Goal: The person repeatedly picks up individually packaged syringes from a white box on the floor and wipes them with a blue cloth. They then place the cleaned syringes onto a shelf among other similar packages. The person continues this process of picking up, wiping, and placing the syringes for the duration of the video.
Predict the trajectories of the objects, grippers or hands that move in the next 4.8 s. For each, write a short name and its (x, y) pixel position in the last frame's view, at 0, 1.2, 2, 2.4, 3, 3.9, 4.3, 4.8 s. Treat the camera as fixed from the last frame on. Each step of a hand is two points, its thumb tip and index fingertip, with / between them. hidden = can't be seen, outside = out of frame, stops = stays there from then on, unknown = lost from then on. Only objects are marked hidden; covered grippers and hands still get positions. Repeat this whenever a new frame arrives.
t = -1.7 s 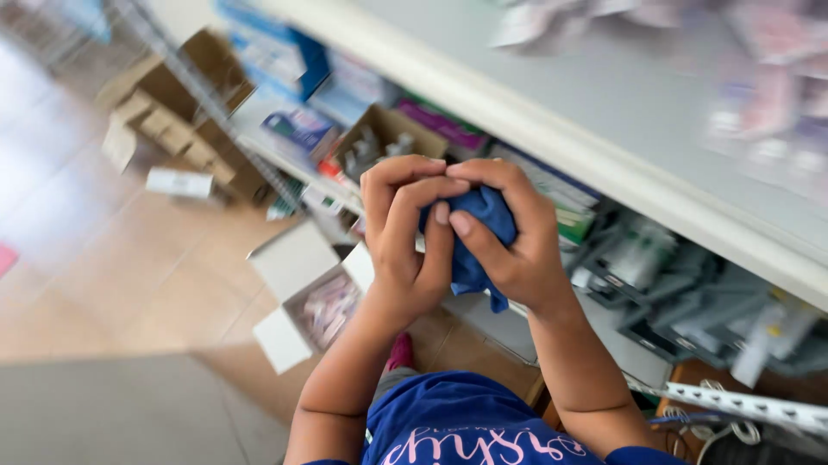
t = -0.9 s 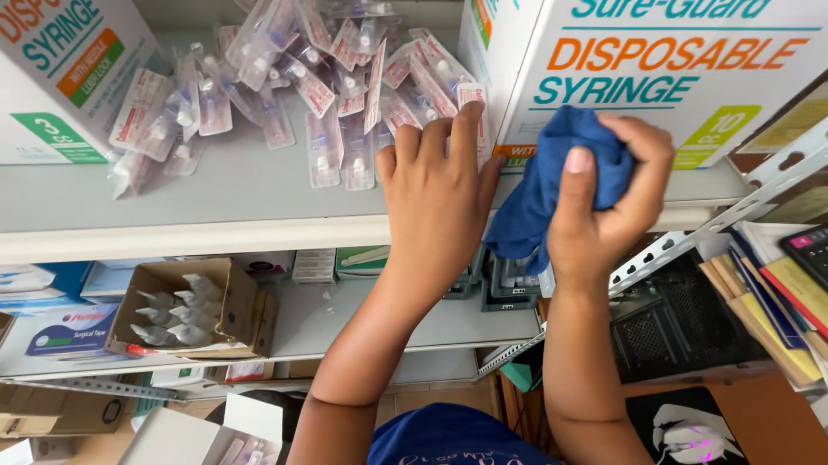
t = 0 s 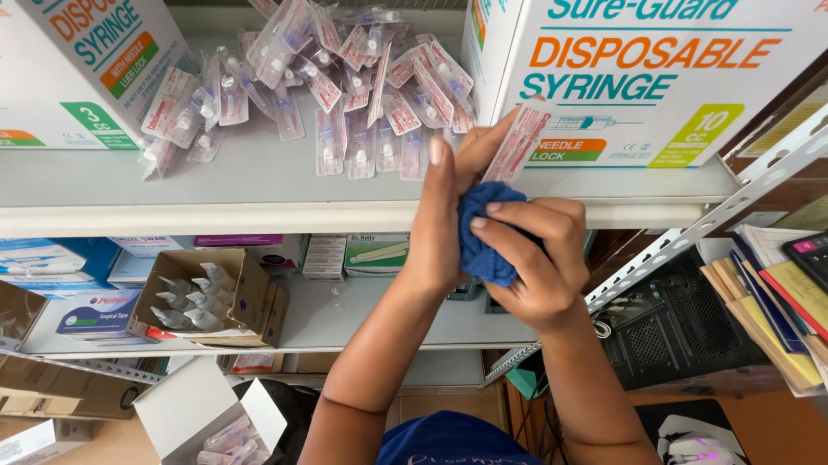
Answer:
blue cloth: (486, 232) (658, 291) (746, 327) (679, 312) (700, 337) (668, 295) (716, 305) (650, 335)
clear and pink syringe packet: (514, 149) (667, 219) (687, 279) (687, 248) (632, 210) (631, 236) (626, 224) (610, 229)
left hand: (443, 143)/(532, 115) (640, 211)/(670, 185) (678, 271)/(697, 276) (663, 253)/(678, 265) (621, 198)/(633, 156) (618, 237)/(630, 205) (585, 210)/(601, 178) (619, 245)/(623, 185)
right hand: (468, 233)/(476, 222) (630, 277)/(653, 272) (725, 301)/(783, 300) (652, 297)/(701, 291) (695, 315)/(733, 310) (657, 277)/(701, 260) (722, 283)/(772, 264) (617, 316)/(653, 311)

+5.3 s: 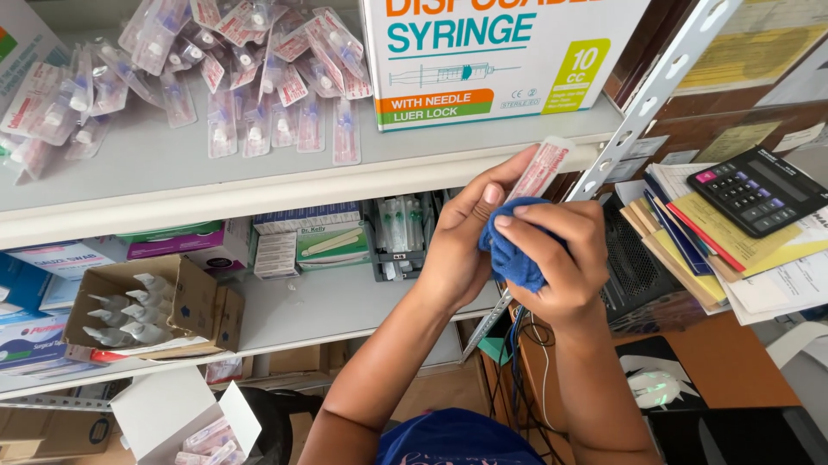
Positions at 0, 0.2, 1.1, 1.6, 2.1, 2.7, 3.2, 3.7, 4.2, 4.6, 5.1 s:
blue cloth: (515, 245) (549, 224) (198, 409) (232, 448) (221, 448) (61, 344) (336, 198) (409, 173) (464, 194) (525, 213) (540, 223)
clear and pink syringe packet: (536, 177) (501, 242) (121, 462) outside (202, 462) hidden hidden hidden hidden hidden hidden
clear and pink syringe packet: (345, 132) (345, 132) (345, 132) (345, 132) (345, 132) (345, 132) (345, 132) (349, 132) (439, 203) (474, 209) (445, 200)
left hand: (502, 189)/(533, 157) (506, 210)/(533, 182) outside/(98, 459) outside (208, 461)/outside (5, 319)/outside (293, 181)/(295, 131) (301, 167)/(287, 171) (392, 216)/(415, 183) (439, 224)/(435, 220) (425, 219)/(388, 197)
right hand: (502, 233)/(500, 220) (529, 191)/(547, 189) (175, 398)/(160, 401) (199, 457)/(194, 452) (191, 457)/(184, 452) (55, 323)/(29, 312) (321, 158)/(324, 135) (406, 155)/(430, 120) (456, 163)/(469, 156) (529, 188)/(550, 171) (555, 202)/(579, 191)

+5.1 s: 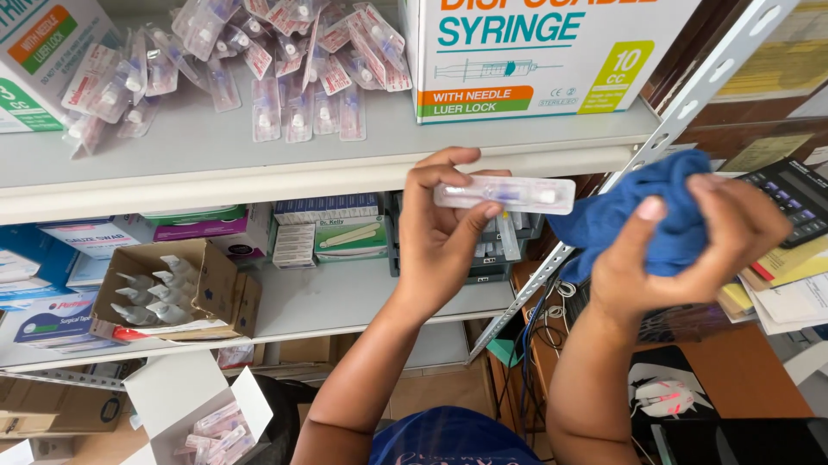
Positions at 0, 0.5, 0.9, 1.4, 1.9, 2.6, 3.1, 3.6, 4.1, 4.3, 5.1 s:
blue cloth: (640, 217) (496, 214) (532, 226) (535, 214) (512, 215) (527, 198) (490, 230) (514, 246) (549, 172) (600, 178) (555, 228)
clear and pink syringe packet: (505, 194) (455, 186) (482, 178) (483, 169) (477, 179) (485, 195) (454, 165) (495, 152) (530, 173) (503, 232) (521, 189)
left hand: (498, 209)/(464, 183) (462, 191)/(475, 156) (455, 180)/(467, 145) (475, 187)/(470, 119) (473, 196)/(459, 115) (481, 182)/(498, 138) (443, 141)/(454, 105) (482, 124)/(518, 92) (531, 200)/(548, 186) (514, 204)/(538, 181) (524, 217)/(527, 154)
right hand: (660, 194)/(693, 182) (478, 195)/(484, 169) (513, 215)/(534, 177) (502, 195)/(527, 160) (498, 220)/(501, 175) (499, 177)/(509, 151) (476, 216)/(467, 198) (492, 230)/(508, 201) (522, 143)/(554, 130) (604, 140)/(632, 119) (557, 207)/(580, 172)

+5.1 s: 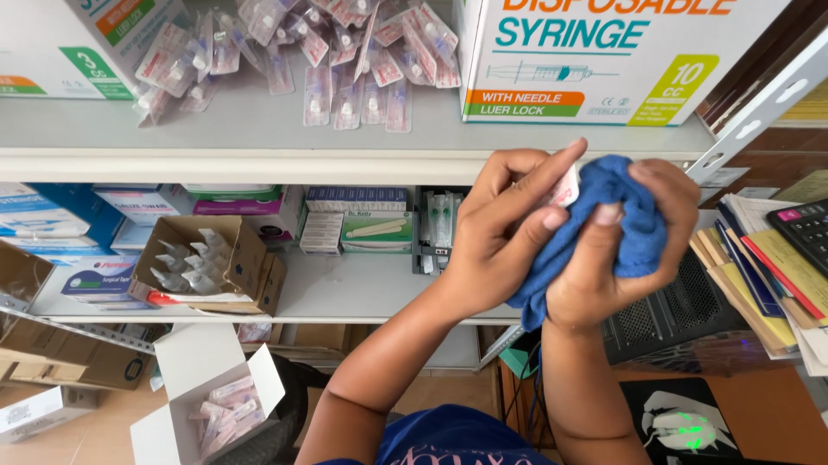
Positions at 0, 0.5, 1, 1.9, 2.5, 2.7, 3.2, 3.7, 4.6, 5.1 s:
blue cloth: (598, 230) (538, 243) (512, 263) (316, 292) (222, 391) (243, 402) (264, 402) (121, 328) (448, 150) (480, 154)
clear and pink syringe packet: (565, 189) (514, 186) (466, 158) (210, 235) (128, 445) (156, 442) (212, 416) hidden hidden hidden
left hand: (565, 217)/(576, 153) (539, 214)/(546, 121) (407, 125)/(462, 61) (132, 235)/(186, 170) (93, 459)/(103, 445) (133, 459)/(135, 450) (210, 425)/(198, 419) (82, 316)/(65, 292) (412, 152)/(400, 122) (390, 122)/(377, 129)
right hand: (603, 209)/(631, 175) (514, 224)/(535, 179) (503, 228)/(518, 202) (309, 288)/(298, 254) (196, 384)/(193, 378) (216, 398)/(217, 390) (239, 401)/(243, 391) (111, 322)/(96, 312) (440, 111)/(444, 85) (485, 109)/(497, 87)

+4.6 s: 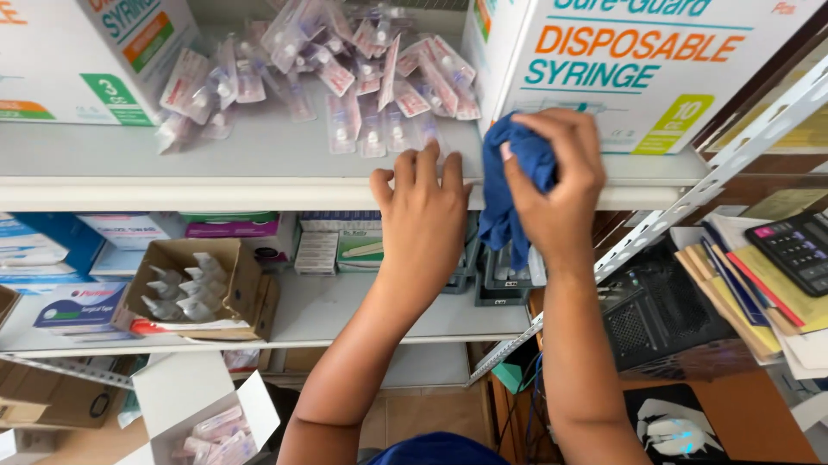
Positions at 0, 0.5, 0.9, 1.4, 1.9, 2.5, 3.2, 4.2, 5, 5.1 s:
blue cloth: (515, 183) (549, 187) (531, 238) (653, 218) (572, 244) (522, 241) (560, 244) (543, 242) (541, 247) (554, 243)
clear and pink syringe packet: (430, 132) (466, 136) (582, 162) (560, 195) (529, 209) (520, 205) (509, 201) (488, 195) (472, 186) (472, 178)
left hand: (462, 183)/(455, 153) (470, 158)/(457, 165) (497, 221)/(540, 177) (518, 222)/(535, 212) (504, 203)/(508, 198) (495, 240)/(495, 142) (494, 214)/(470, 129) (475, 187)/(509, 175) (465, 184)/(476, 167) (453, 179)/(463, 156)
right hand: (506, 144)/(516, 119) (558, 144)/(568, 122) (499, 225)/(514, 197) (679, 174)/(701, 155) (555, 221)/(579, 210) (492, 231)/(494, 204) (539, 225)/(563, 199) (534, 225)/(543, 206) (525, 229)/(528, 199) (541, 220)/(546, 196)

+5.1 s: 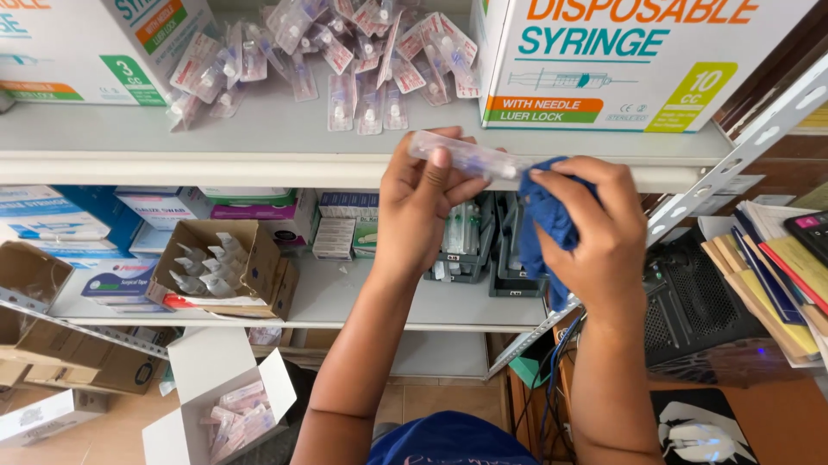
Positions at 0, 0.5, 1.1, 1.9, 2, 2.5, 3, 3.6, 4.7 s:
blue cloth: (546, 222) (513, 214) (578, 254) (519, 194) (522, 179) (267, 355) (222, 429) (255, 417) (341, 214)
clear and pink syringe packet: (464, 155) (490, 171) (511, 184) (480, 232) (471, 238) (232, 337) (190, 422) (223, 421) hidden
left hand: (440, 154)/(454, 132) (469, 159)/(472, 146) (486, 184)/(471, 133) (474, 195)/(498, 163) (463, 222)/(492, 191) (214, 336)/(210, 315) (176, 431)/(178, 421) (219, 430)/(205, 437) (313, 184)/(307, 141)
right hand: (535, 199)/(537, 172) (492, 201)/(482, 185) (599, 213)/(599, 173) (496, 163)/(498, 144) (497, 133)/(504, 119) (240, 339)/(224, 328) (192, 435)/(173, 428) (229, 415)/(227, 406) (329, 178)/(333, 143)

